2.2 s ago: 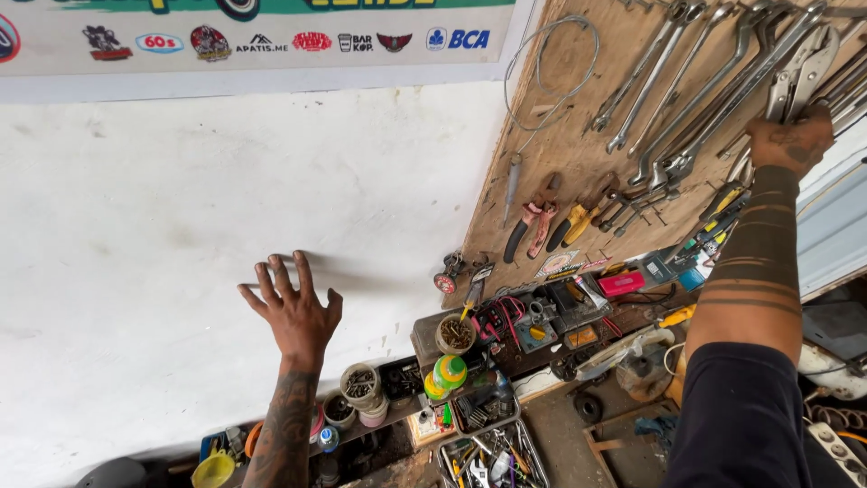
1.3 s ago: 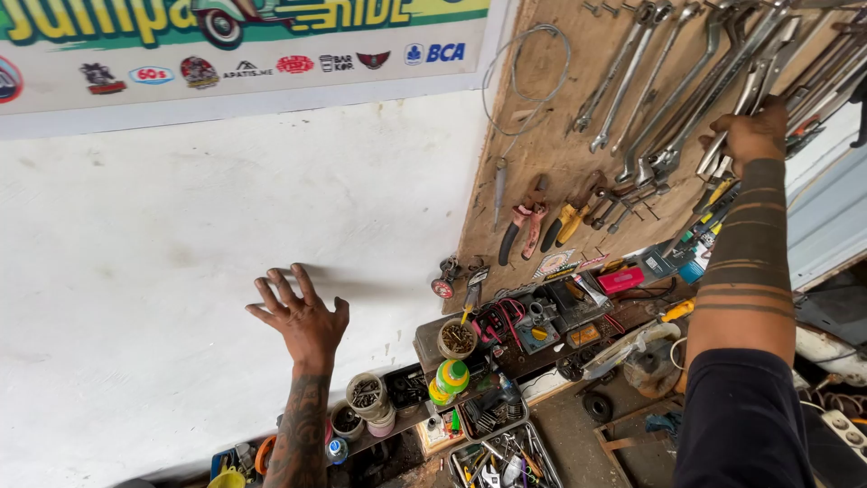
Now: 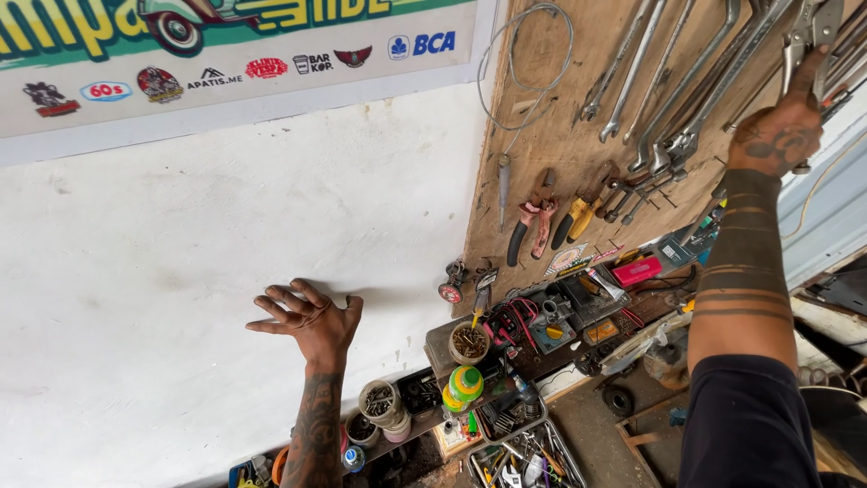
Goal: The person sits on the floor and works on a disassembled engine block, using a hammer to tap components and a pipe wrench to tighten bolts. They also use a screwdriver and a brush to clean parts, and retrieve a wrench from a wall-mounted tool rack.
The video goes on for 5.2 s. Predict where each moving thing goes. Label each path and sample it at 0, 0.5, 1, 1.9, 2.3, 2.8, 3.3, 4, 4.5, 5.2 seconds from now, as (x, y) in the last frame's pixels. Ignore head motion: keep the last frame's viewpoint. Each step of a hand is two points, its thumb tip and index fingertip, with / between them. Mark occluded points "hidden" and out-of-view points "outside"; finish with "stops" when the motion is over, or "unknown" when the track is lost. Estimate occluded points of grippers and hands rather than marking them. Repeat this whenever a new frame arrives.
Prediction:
large silver locking pliers: (805, 75) (838, 74) outside outside outside outside outside outside outside outside
left hand: (355, 289)/(295, 276) (361, 292)/(296, 279) (355, 295)/(290, 279) outside outside outside outside outside outside outside
right hand: (789, 110)/(831, 42) (812, 120)/(866, 60) outside outside outside outside outside outside outside outside

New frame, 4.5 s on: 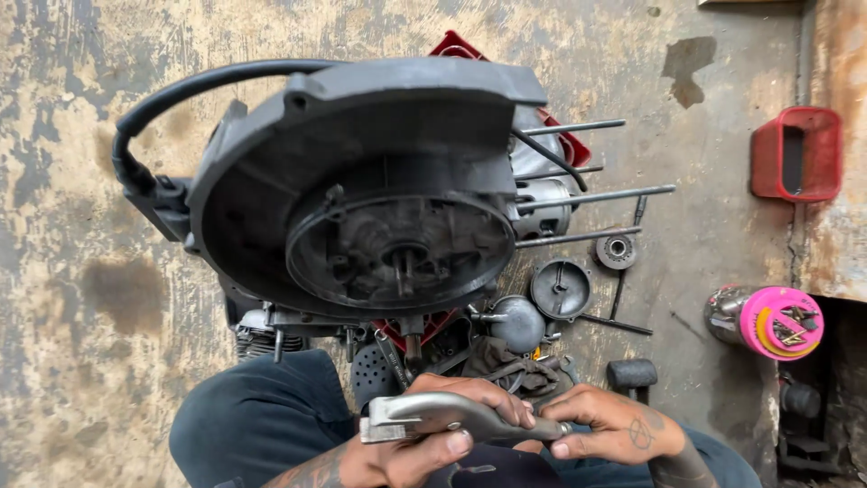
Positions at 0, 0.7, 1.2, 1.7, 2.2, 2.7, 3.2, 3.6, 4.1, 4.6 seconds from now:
large silver locking pliers: (467, 416) (471, 376) (460, 363) (465, 343) (440, 321) (402, 320) (385, 315) (376, 325) (389, 304) (401, 398)
left hand: (459, 445)/(512, 419) (455, 401)/(486, 375) (438, 361)/(482, 343) (430, 358)/(477, 321) (439, 407)/(468, 384) (438, 410)/(470, 393) (449, 414)/(476, 397) (446, 428)/(471, 403) (442, 442)/(470, 412) outside/(462, 388)
right hand: (552, 453)/(569, 449) (525, 453)/(528, 375) (454, 448)/(503, 355) (446, 370)/(454, 306) (472, 314)/(425, 276) (428, 288)/(392, 291) (425, 287)/(368, 287) (384, 284)/(370, 292) (439, 286)/(384, 278) (454, 431)/(405, 381)

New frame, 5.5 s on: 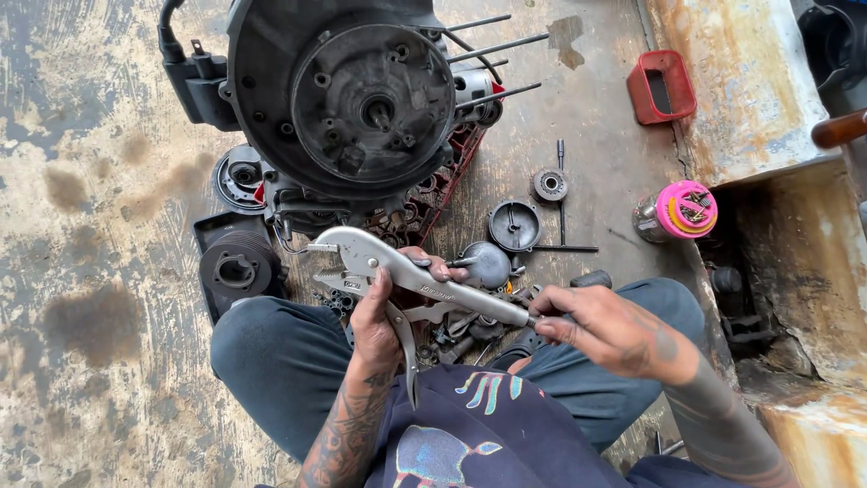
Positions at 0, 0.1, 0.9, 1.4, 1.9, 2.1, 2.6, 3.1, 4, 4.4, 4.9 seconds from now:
large silver locking pliers: (420, 282) (418, 280) (444, 283) (450, 277) (451, 273) (444, 272) (453, 269) (503, 292) (521, 190) (470, 175) (436, 178)
left hand: (377, 272)/(420, 261) (376, 273)/(421, 262) (417, 274)/(455, 265) (422, 270)/(459, 259) (424, 266)/(458, 256) (420, 266)/(455, 256) (432, 263)/(471, 259) (485, 287)/(495, 276) (434, 268)/(448, 266) (390, 237)/(429, 215) (392, 218)/(429, 213)
right hand: (543, 313)/(547, 333) (538, 316)/(539, 321) (536, 335)/(546, 333) (540, 338)/(554, 319) (541, 336)/(557, 320) (543, 335)/(544, 316) (534, 342)/(507, 310) (514, 378)/(470, 307) (560, 205)/(533, 193) (502, 176)/(484, 183) (467, 170)/(482, 166)

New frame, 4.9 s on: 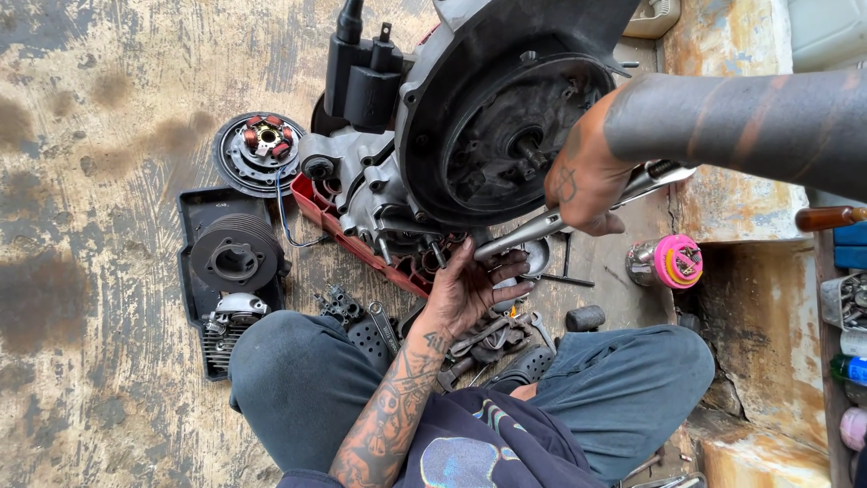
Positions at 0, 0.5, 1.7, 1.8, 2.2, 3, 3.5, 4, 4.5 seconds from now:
large silver locking pliers: (562, 217) (554, 216) (570, 222) (569, 225) (570, 229) (536, 232) (542, 233) (557, 209) (555, 204)
left hand: (468, 240)/(503, 236) (455, 239)/(507, 236) (471, 233)/(492, 246) (474, 231)/(491, 244) (479, 231)/(496, 241) (540, 225)/(549, 215) (549, 210)/(553, 217) (544, 205)/(549, 193) (542, 201)/(544, 189)
right hand: (617, 219)/(616, 211) (575, 237)/(582, 219) (621, 242)/(588, 229) (617, 245)/(588, 236) (625, 246)/(597, 246) (587, 240)/(578, 225) (582, 240)/(587, 223) (649, 154)/(688, 193) (665, 172)/(667, 152)

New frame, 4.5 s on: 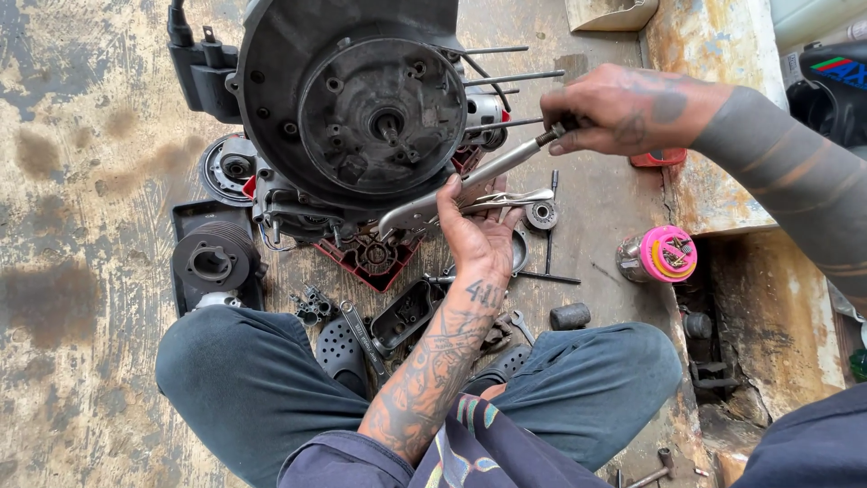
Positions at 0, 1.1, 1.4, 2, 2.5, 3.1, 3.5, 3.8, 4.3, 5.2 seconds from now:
large silver locking pliers: (467, 186) (460, 181) (458, 176) (454, 175) (458, 172) (463, 178) (482, 186) (488, 177) (482, 174) (482, 187)
left hand: (453, 183)/(468, 176) (446, 176)/(465, 163) (443, 173)/(466, 161) (444, 171)/(464, 158) (440, 172)/(464, 158) (437, 173)/(462, 175) (453, 172)/(497, 181) (531, 246)/(494, 198) (494, 195)/(471, 158) (495, 205)/(476, 176)
right hand: (563, 148)/(564, 130) (557, 101)/(568, 105) (543, 94)/(551, 92) (542, 85)/(549, 82) (577, 116)/(583, 56) (610, 155)/(525, 85) (647, 131)/(550, 89) (653, 124)/(555, 88) (655, 158)/(543, 89) (642, 130)/(551, 133)

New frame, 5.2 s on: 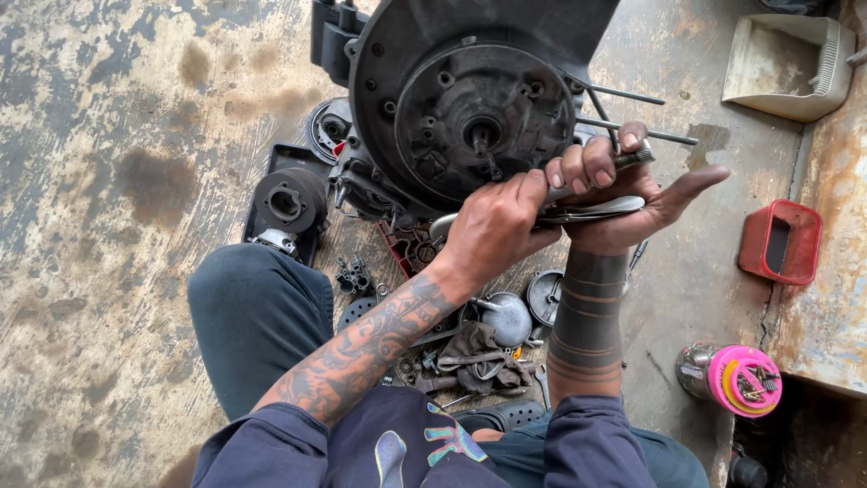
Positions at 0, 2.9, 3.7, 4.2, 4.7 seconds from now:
large silver locking pliers: (542, 198) (560, 260) (557, 145) (563, 166) (557, 186)
left hand: (549, 225)/(540, 189) (464, 63)/(432, 22) (406, 121)/(378, 91) (478, 42)/outside unknown
right hand: (725, 183)/(628, 159) (649, 250)/(652, 250) (691, 143)/(693, 149) (659, 115)/(674, 113) (644, 137)/(657, 136)

